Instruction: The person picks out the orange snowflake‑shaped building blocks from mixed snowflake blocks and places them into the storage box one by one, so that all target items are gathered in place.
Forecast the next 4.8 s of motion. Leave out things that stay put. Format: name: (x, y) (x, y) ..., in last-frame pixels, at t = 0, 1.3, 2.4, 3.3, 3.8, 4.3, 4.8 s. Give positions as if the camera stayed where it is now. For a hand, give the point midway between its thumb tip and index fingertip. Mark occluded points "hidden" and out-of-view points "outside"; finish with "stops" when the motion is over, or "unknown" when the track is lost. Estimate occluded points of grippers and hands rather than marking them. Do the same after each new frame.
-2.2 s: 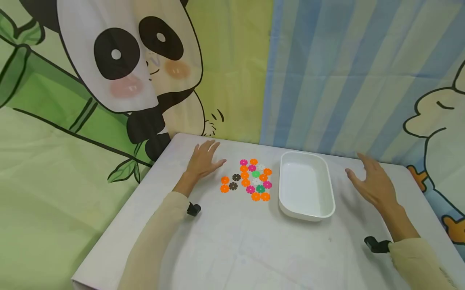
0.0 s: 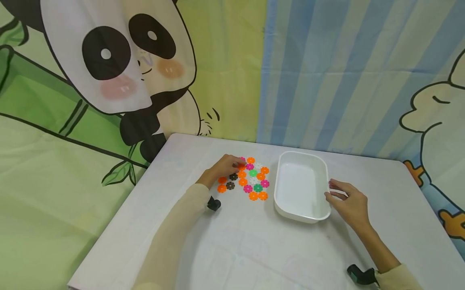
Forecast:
orange snowflake block: (241, 168) (240, 166) (253, 157) (312, 151) (316, 162) (313, 171) (312, 174)
left hand: (241, 168) (241, 168) (252, 158) (311, 153) (314, 162) (311, 171) (311, 173)

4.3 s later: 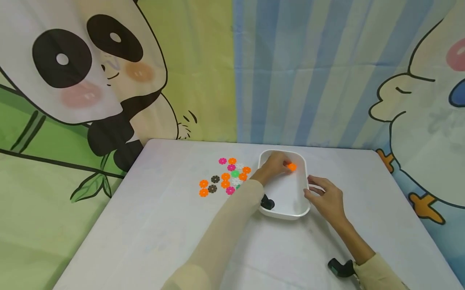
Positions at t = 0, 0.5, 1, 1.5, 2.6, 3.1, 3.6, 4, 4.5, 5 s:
orange snowflake block: (232, 161) (232, 161) (232, 161) hidden (232, 162) (230, 161) (235, 154) (249, 149) (273, 144) (289, 154)
left hand: (291, 168) (291, 169) (284, 156) (243, 151) (231, 162) (230, 163) (236, 156) (250, 150) (273, 145) (290, 155)

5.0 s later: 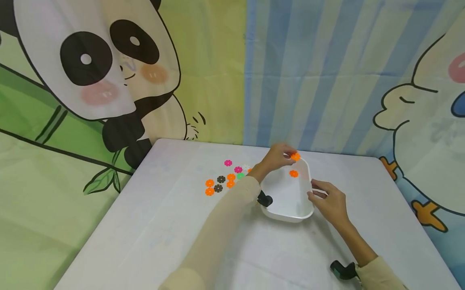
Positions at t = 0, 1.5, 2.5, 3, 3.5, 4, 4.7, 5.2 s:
orange snowflake block: (295, 156) (294, 180) stops
orange snowflake block: (250, 171) (250, 171) (250, 171) (250, 171) (252, 171) (252, 171) (258, 160) (278, 168)
left hand: (296, 158) (294, 180) (265, 149) (254, 169) (252, 172) (253, 173) (257, 161) (277, 169)

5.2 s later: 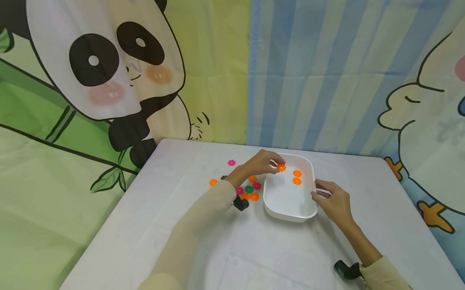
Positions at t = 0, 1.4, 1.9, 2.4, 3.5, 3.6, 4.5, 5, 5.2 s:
orange snowflake block: (281, 168) (298, 189) stops
left hand: (281, 169) (298, 188) (298, 188) (299, 187) (259, 175) (258, 178) (255, 179) stops

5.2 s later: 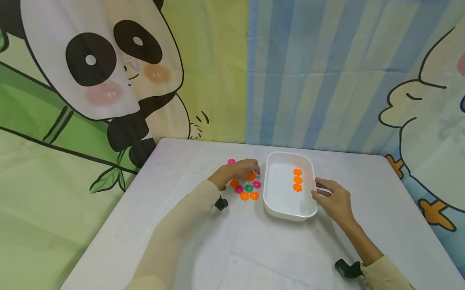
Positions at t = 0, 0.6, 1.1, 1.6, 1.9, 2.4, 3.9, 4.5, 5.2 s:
orange snowflake block: (251, 176) (250, 177) (251, 175) (255, 170) (264, 169) (286, 179) (298, 197) stops
left hand: (253, 179) (251, 179) (252, 178) (254, 172) (263, 170) (286, 180) (298, 196) (289, 177) (236, 174)

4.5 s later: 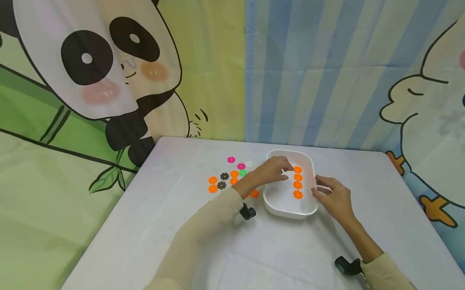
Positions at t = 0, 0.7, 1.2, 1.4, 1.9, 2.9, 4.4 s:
orange snowflake block: (234, 173) (234, 173) (234, 174) (234, 174) (234, 173) (234, 171) (277, 179)
left hand: (289, 175) (236, 172) (234, 175) (235, 175) (234, 175) (235, 173) (277, 181)

